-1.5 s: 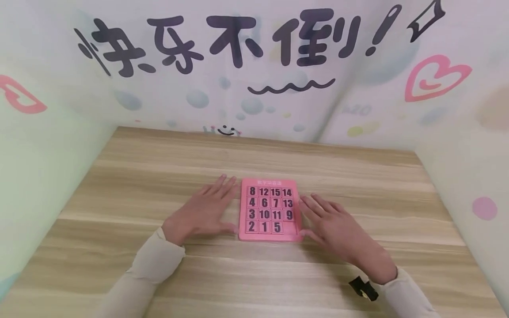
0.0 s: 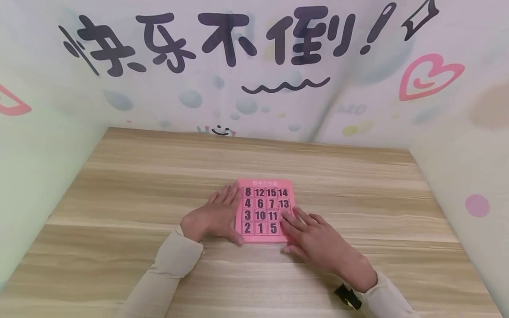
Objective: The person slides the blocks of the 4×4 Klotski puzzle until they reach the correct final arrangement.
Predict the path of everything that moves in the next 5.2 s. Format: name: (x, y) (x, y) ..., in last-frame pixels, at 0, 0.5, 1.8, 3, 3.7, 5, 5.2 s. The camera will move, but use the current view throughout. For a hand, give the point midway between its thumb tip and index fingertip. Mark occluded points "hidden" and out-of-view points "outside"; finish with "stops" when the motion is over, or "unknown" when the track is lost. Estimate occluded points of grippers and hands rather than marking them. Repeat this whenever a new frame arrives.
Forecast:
pink number 9 tile: (285, 216) (285, 219) (286, 229) stops
pink number 13 tile: (284, 204) (284, 204) (284, 204) (283, 204) (283, 208) (284, 216) (284, 216)
right hand: (280, 235) (280, 238) (281, 241) (280, 217) (280, 223) (281, 230) (281, 230)

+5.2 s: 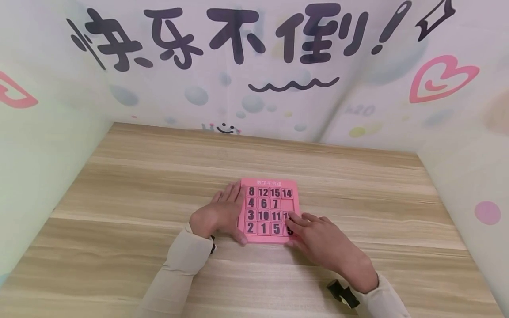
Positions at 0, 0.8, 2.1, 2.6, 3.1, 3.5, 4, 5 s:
pink number 14 tile: (287, 193) (286, 194) (287, 201) (287, 204) (287, 205) (287, 205) hidden hidden
right hand: (285, 231) (282, 205) (281, 211) (282, 215) (282, 217) (278, 206) (268, 206) (270, 205)

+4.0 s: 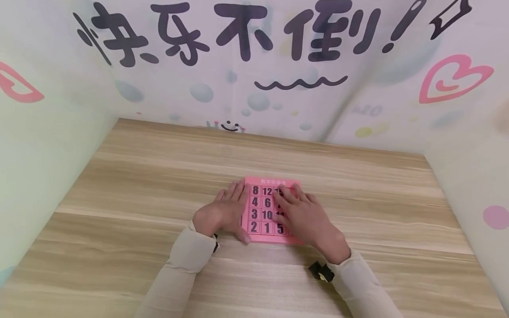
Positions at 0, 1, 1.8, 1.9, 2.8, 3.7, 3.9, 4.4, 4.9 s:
pink number 15 tile: (279, 192) (281, 192) (289, 192) stops

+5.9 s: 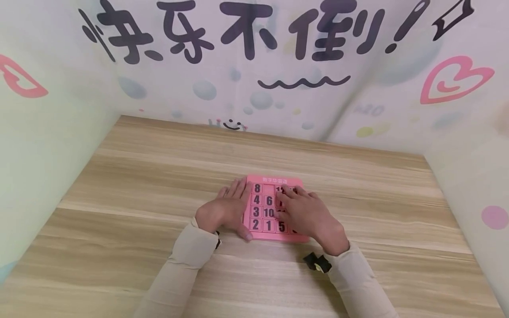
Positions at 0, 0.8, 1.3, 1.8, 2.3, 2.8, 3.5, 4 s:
pink number 8 tile: (258, 188) (258, 188) (257, 189) (260, 189) (262, 189) (266, 188) stops
right hand: (275, 203) (261, 202) (252, 202) unknown

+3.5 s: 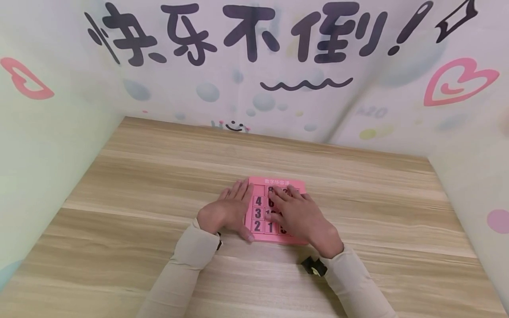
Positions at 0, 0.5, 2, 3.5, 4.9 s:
pink number 4 tile: (258, 201) (258, 201) (259, 191) stops
pink number 6 tile: (271, 202) hidden hidden (262, 202) (259, 201)
right hand: (266, 204) (261, 209) (259, 202) (260, 217) (270, 228)

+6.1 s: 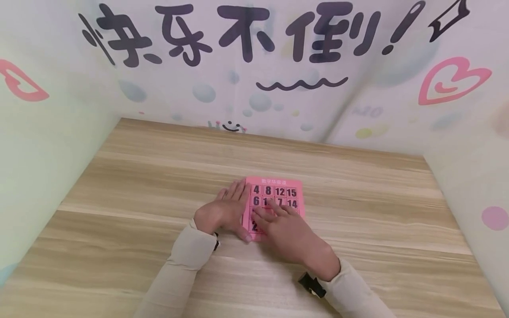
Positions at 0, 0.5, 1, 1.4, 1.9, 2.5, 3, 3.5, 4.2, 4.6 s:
pink number 6 tile: (256, 201) (256, 201) (256, 201) (256, 201) (256, 201) (256, 201) (255, 203) (255, 209) (255, 213) (256, 213)
pink number 3 tile: (255, 213) (257, 213) (264, 214) (267, 214) (267, 214) hidden hidden hidden (268, 214) (268, 214)
right hand: (256, 225) (255, 227) (260, 228) (263, 228) (263, 227) (260, 221) (254, 217) (253, 223) (258, 224) (268, 213)

